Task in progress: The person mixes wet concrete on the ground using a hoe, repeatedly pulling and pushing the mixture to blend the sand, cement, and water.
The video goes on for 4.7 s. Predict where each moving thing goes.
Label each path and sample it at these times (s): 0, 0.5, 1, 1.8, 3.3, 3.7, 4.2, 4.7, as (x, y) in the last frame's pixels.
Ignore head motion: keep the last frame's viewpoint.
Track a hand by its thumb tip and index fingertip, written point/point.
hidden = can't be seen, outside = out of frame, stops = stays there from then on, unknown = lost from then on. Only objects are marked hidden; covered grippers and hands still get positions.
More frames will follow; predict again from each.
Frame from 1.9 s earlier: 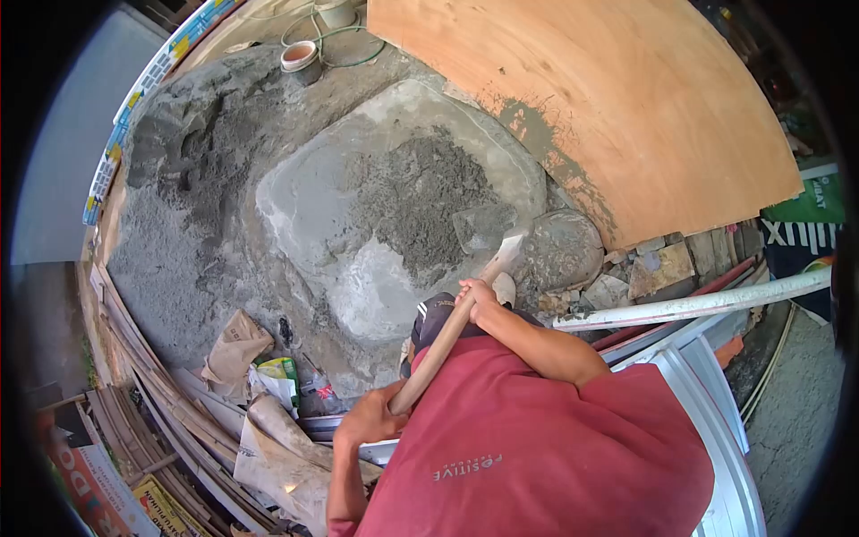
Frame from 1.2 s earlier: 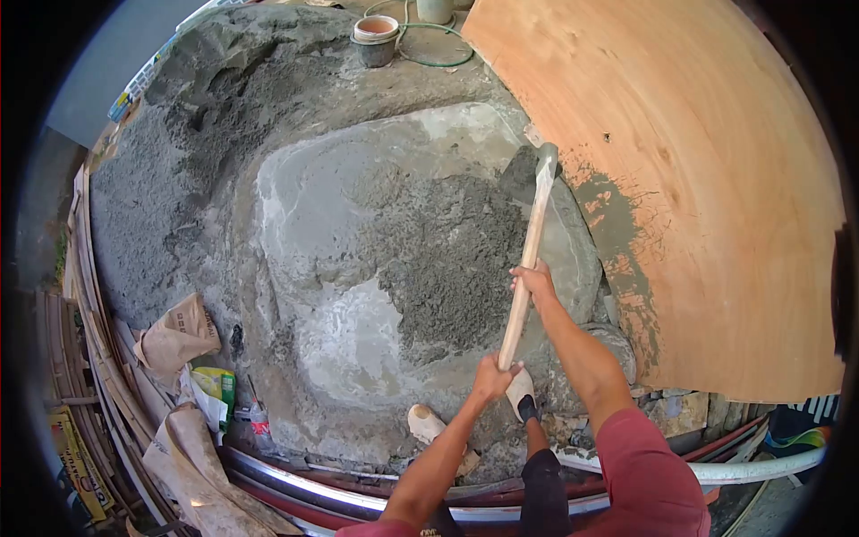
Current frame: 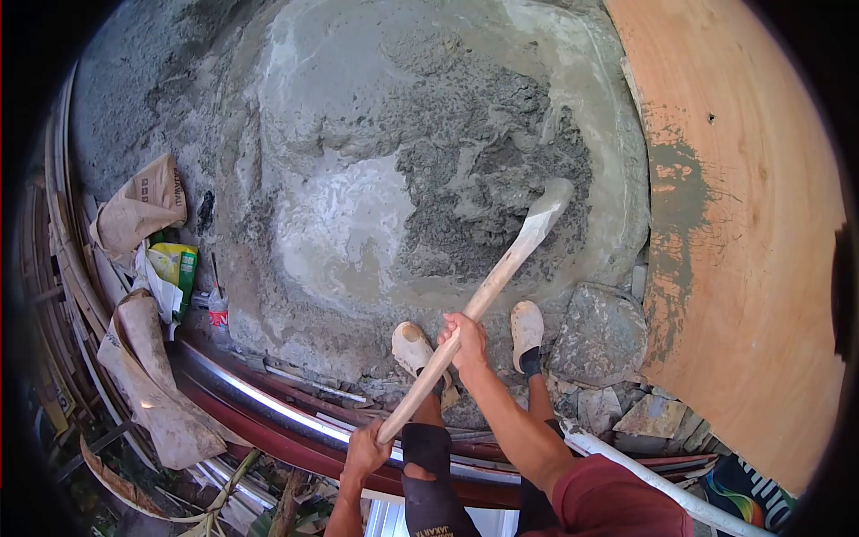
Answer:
hoe with wooden handle: (494, 283) (535, 248) (585, 192) (480, 301) (443, 287) (459, 265) (576, 149) (535, 214)
left hand: (390, 434)/(386, 428) (452, 401)/(447, 391) (549, 277)/(544, 266) (368, 435)/(362, 431) (375, 454)/(368, 450) (410, 434)/(402, 431) (552, 216)/(547, 206) (495, 300)/(494, 286)
right hand: (447, 311)/(457, 316) (496, 279)/(501, 284) (568, 203)/(569, 206) (429, 329)/(435, 334) (392, 347)/(403, 348) (421, 311)/(426, 316) (558, 156)/(561, 161) (514, 221)/(519, 225)

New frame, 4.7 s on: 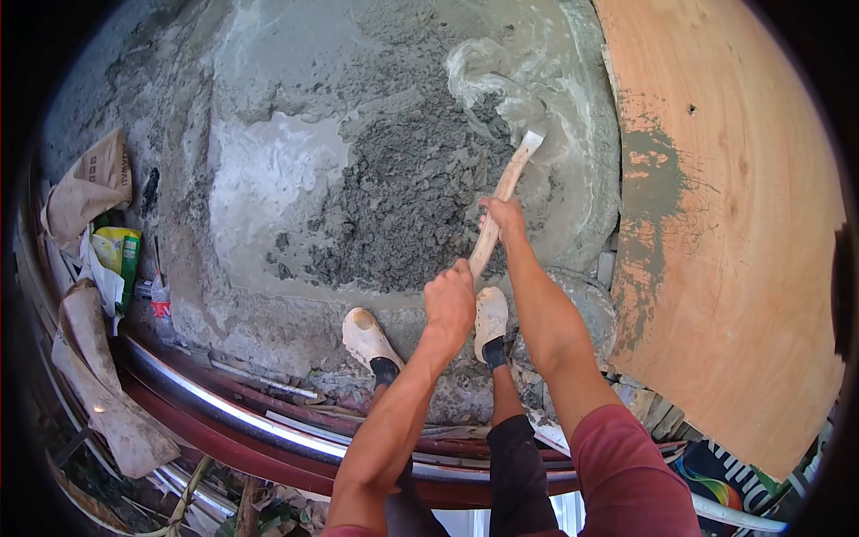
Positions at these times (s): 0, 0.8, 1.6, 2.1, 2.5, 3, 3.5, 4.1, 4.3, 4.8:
hoe with wooden handle: (506, 187) (434, 273) (530, 114) (472, 151) (438, 274) (463, 252) (549, 157) (522, 172) (498, 194) (437, 292)
left hand: (460, 281)/(459, 265) (349, 453)/(344, 450) (497, 214)/(490, 204) (440, 314)/(431, 304) (349, 439)/(343, 436) (380, 409)/(374, 407) (489, 283)/(483, 270) (484, 253)/(481, 241) (435, 308)/(434, 300) (338, 467)/(334, 457)
right hand: (481, 196)/(485, 200) (387, 318)/(393, 323) (507, 124)/(513, 125) (449, 162)/(456, 165) (390, 312)/(399, 317) (424, 278)/(429, 283) (527, 163)/(530, 167) (508, 170)/(509, 176) (482, 191)/(485, 196) (387, 335)/(397, 341)

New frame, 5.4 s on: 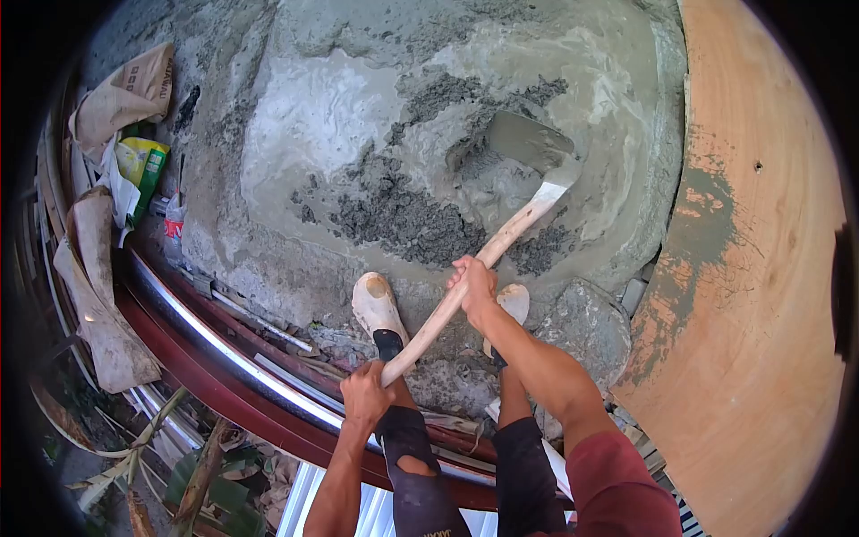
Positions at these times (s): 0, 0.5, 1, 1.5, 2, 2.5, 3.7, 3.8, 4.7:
hoe with wooden handle: (497, 246) (601, 199) (580, 142) (480, 218) (548, 266) (631, 188) (439, 280) (453, 267) (574, 110)
left hand: (388, 381)/(382, 370) (497, 331)/(489, 321) (531, 256)/(524, 242) (375, 382)/(373, 367) (384, 383)/(381, 368) (567, 287)/(560, 273) (311, 456)/(305, 449) (327, 439)/(321, 432) (556, 214)/(541, 201)
right hand: (458, 259)/(462, 264) (566, 209)/(574, 211) (556, 156)/(561, 159) (464, 215)/(469, 221) (499, 268)/(504, 273) (601, 203)/(601, 210) (384, 313)/(391, 321) (405, 292)/(410, 297) (551, 130)/(558, 134)

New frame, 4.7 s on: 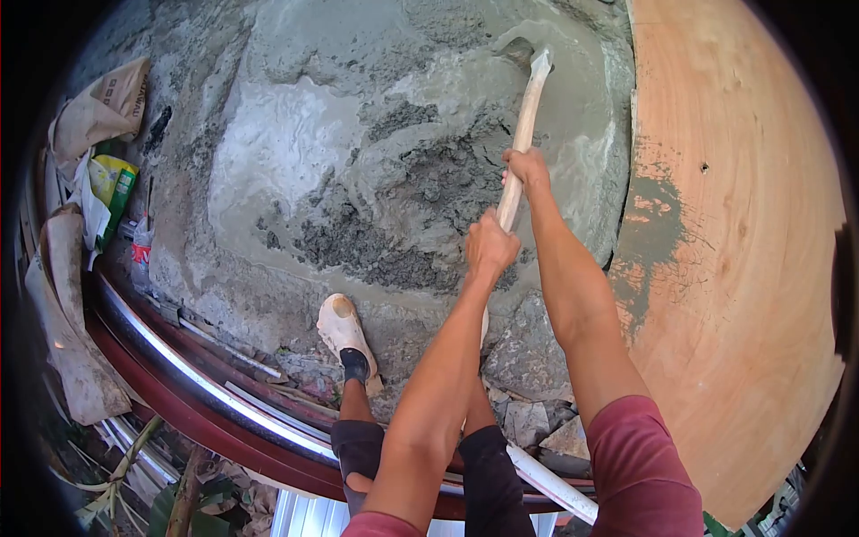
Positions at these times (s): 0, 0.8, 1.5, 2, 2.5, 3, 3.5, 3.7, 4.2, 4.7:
hoe with wooden handle: (523, 133) (463, 237) (406, 191) (534, 245) (433, 207) (512, 294) (357, 252) (251, 238) (312, 244) (444, 301)
left hand: (509, 229)/(495, 218) (503, 437)/(490, 426) (542, 330)/(535, 327) (586, 421)/(583, 411) (478, 378)/(472, 371) (591, 473)/(583, 460) (545, 419)/(538, 419) (414, 359)/(413, 361) (514, 336)/(509, 337) (637, 404)/(626, 404)
right hand: (503, 152)/(509, 156) (449, 322)/(459, 310) (435, 237)/(435, 231) (542, 331)/(542, 317) (432, 266)/(436, 262) (527, 394)/(524, 368) (414, 337)/(412, 320) (292, 281)/(293, 271) (373, 281)/(374, 272) (505, 333)/(501, 322)

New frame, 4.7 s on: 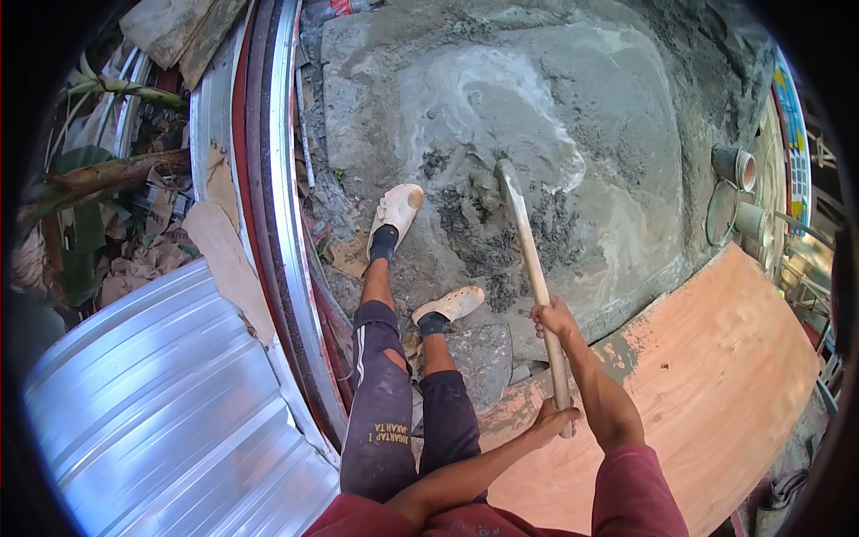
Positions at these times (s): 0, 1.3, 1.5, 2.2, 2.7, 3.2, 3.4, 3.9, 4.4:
hoe with wooden handle: (530, 258) (480, 150) (501, 204) (556, 180) (541, 179) (566, 305) (591, 302) (541, 275) (515, 236)
left hand: (581, 406)/(572, 405) (528, 307)/(519, 301) (571, 353)/(565, 351) (550, 361)/(544, 356) (561, 323)/(557, 317) (549, 456)/(545, 450) (556, 457)/(553, 450) (494, 371)/(482, 362) (348, 278)/(355, 271)
right hand: (533, 308)/(534, 302) (470, 186)/(481, 182) (505, 245)/(511, 237) (537, 222)/(546, 215) (534, 215)/(539, 209) (548, 359)/(553, 348) (570, 354)/(576, 339) (516, 283)/(518, 286) (474, 226)/(477, 235)

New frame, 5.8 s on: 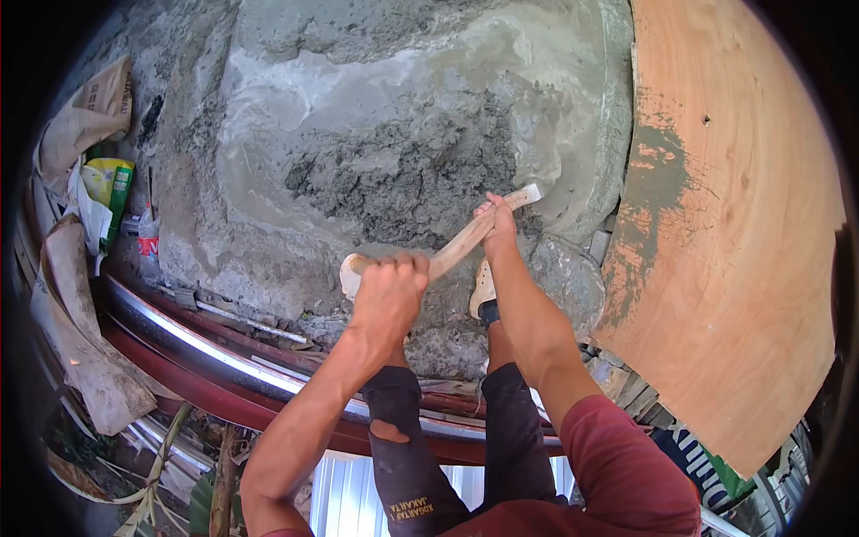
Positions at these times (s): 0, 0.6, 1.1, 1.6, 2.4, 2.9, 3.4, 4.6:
hoe with wooden handle: (486, 219) (446, 304) (509, 223) (566, 209) (358, 134) (501, 200) (450, 197) (544, 245)
left hand: (404, 279)/(409, 263) (299, 472)/(300, 456) (405, 352)/(404, 342) (525, 362)/(509, 359) (483, 238)/(457, 236) (601, 335)/(578, 325) (578, 351)/(554, 341) (647, 383)/(631, 362)
right hand: (492, 188)/(491, 197) (384, 332)/(389, 339) (474, 228)/(476, 233) (542, 229)/(545, 231) (378, 160)/(384, 159) (527, 249)/(526, 240) (489, 275)/(485, 251) (577, 313)/(575, 282)

